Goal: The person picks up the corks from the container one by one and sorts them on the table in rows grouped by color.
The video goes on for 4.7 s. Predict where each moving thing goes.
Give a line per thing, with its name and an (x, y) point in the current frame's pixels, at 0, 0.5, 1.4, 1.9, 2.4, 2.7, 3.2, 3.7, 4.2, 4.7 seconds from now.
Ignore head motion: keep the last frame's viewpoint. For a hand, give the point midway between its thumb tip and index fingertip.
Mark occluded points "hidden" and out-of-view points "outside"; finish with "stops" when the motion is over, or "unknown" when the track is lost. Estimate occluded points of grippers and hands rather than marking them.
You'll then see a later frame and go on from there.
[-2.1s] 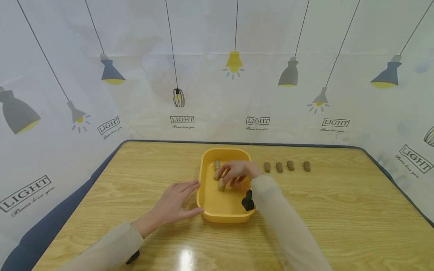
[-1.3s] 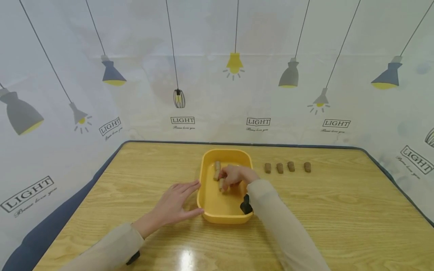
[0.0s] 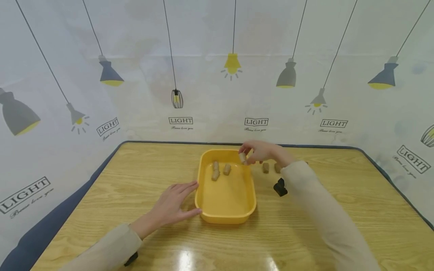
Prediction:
light tan cork: (243, 158) (257, 164) (266, 182) stops
right hand: (242, 158) (255, 163) (264, 178) (265, 180) (266, 175) (261, 161) (237, 145) (221, 151) (222, 161) (226, 166)

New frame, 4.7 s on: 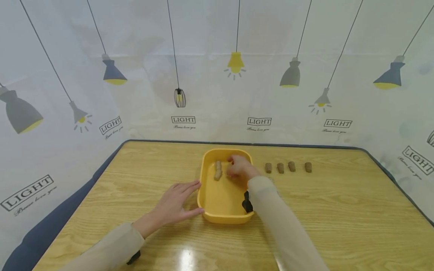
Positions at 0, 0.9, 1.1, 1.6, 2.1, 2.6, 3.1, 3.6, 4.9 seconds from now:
light tan cork: (229, 169) (224, 156) (225, 152) (241, 161) (257, 174) (273, 182) (284, 184) stops
right hand: (228, 165) (223, 153) (223, 151) (238, 159) (254, 170) (269, 179) (280, 180) (282, 179) (282, 169)

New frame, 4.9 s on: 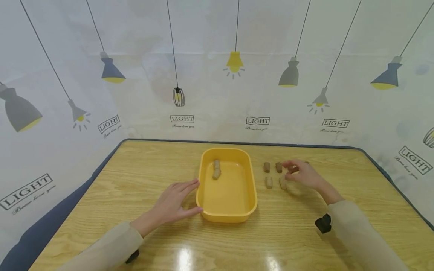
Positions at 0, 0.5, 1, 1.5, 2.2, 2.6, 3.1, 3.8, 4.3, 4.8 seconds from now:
light tan cork: (216, 174) (216, 174) (216, 174) (216, 174) (216, 174) (216, 174) (219, 172) (225, 156) (240, 156) (259, 169)
right hand: (280, 168) (249, 151) (223, 152) (215, 154) (216, 169) (216, 171) (218, 168) (224, 154) (238, 155) (257, 166)

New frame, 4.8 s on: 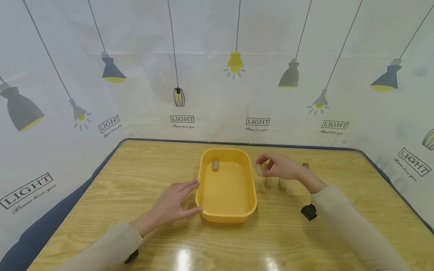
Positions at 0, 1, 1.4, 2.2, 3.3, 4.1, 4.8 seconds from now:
light tan cork: (259, 169) (294, 182) stops
right hand: (257, 166) (290, 177) (291, 179) (293, 176) (232, 148) (215, 151) (214, 163)

